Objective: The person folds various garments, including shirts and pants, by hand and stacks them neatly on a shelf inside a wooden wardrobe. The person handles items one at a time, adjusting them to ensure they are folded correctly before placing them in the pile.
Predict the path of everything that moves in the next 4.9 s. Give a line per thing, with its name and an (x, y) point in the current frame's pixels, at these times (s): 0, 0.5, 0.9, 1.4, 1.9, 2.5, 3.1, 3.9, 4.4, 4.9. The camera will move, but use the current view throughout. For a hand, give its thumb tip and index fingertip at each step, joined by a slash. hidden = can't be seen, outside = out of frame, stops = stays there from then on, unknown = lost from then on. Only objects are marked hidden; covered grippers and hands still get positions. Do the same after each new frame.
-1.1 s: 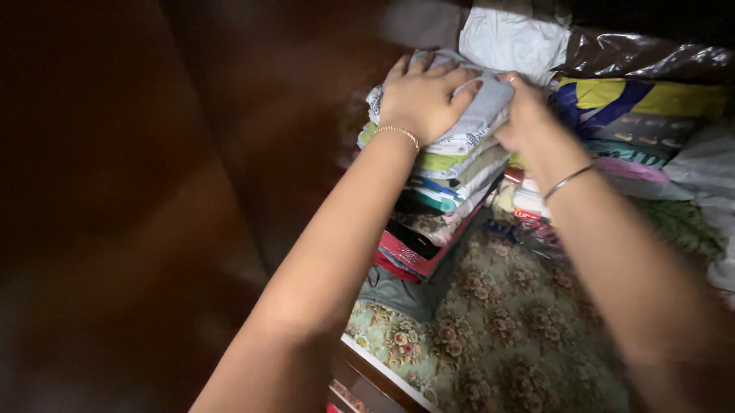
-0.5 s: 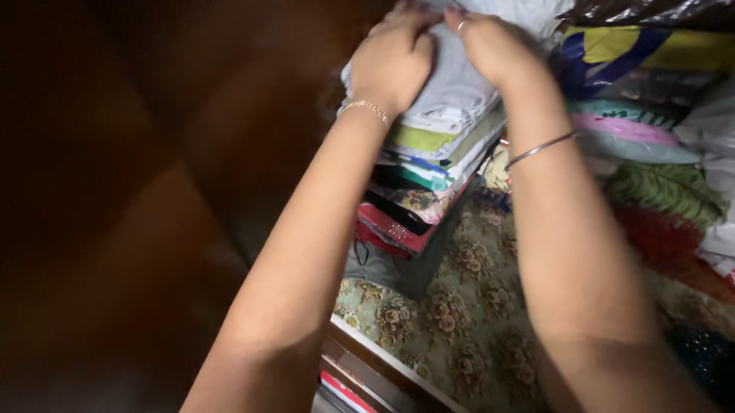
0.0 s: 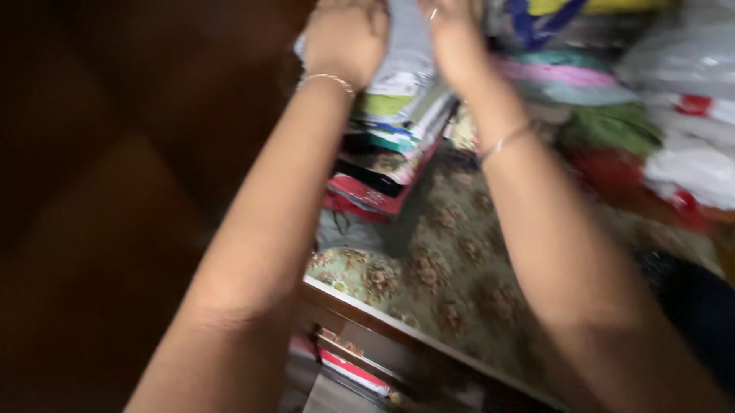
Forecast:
light grey folded garment: (402, 40) (380, 52) (380, 52) (380, 52) (380, 52) (380, 52) (380, 52) hidden hidden hidden
navy sequined top: (695, 315) (695, 315) (653, 359) (631, 358) (630, 347) (568, 261) (553, 168) outside (407, 6) (404, 14)
left hand: (380, 10)/(370, 15) (417, 156)/(419, 111) (463, 286)/(472, 269) (454, 276)/(457, 267) (451, 274)/(454, 267) (449, 244)/(517, 249) (534, 158)/(527, 141) (343, 25)/outside outside outside
right hand: (423, 10)/(422, 0) (500, 264)/(499, 248) (672, 331)/outside (658, 281)/(673, 276) (640, 324)/(657, 308) (655, 250)/(625, 226) (628, 123)/(596, 105) outside outside outside

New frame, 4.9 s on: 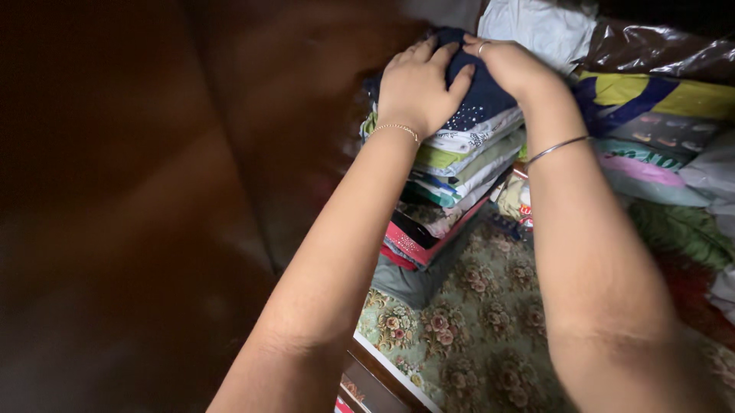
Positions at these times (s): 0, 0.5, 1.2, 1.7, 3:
navy sequined top: (462, 86) (475, 81) (461, 74) (461, 74) (444, 77)
left hand: (468, 70)/(450, 44) (461, 75)/(445, 46) (448, 235)/(397, 179) (431, 268)/(399, 222) (447, 188)/(469, 173)
right hand: (467, 50)/(461, 41) (543, 170)/(551, 162) (543, 112)/(561, 89) (484, 163)/(523, 153) (430, 40)/(457, 28)

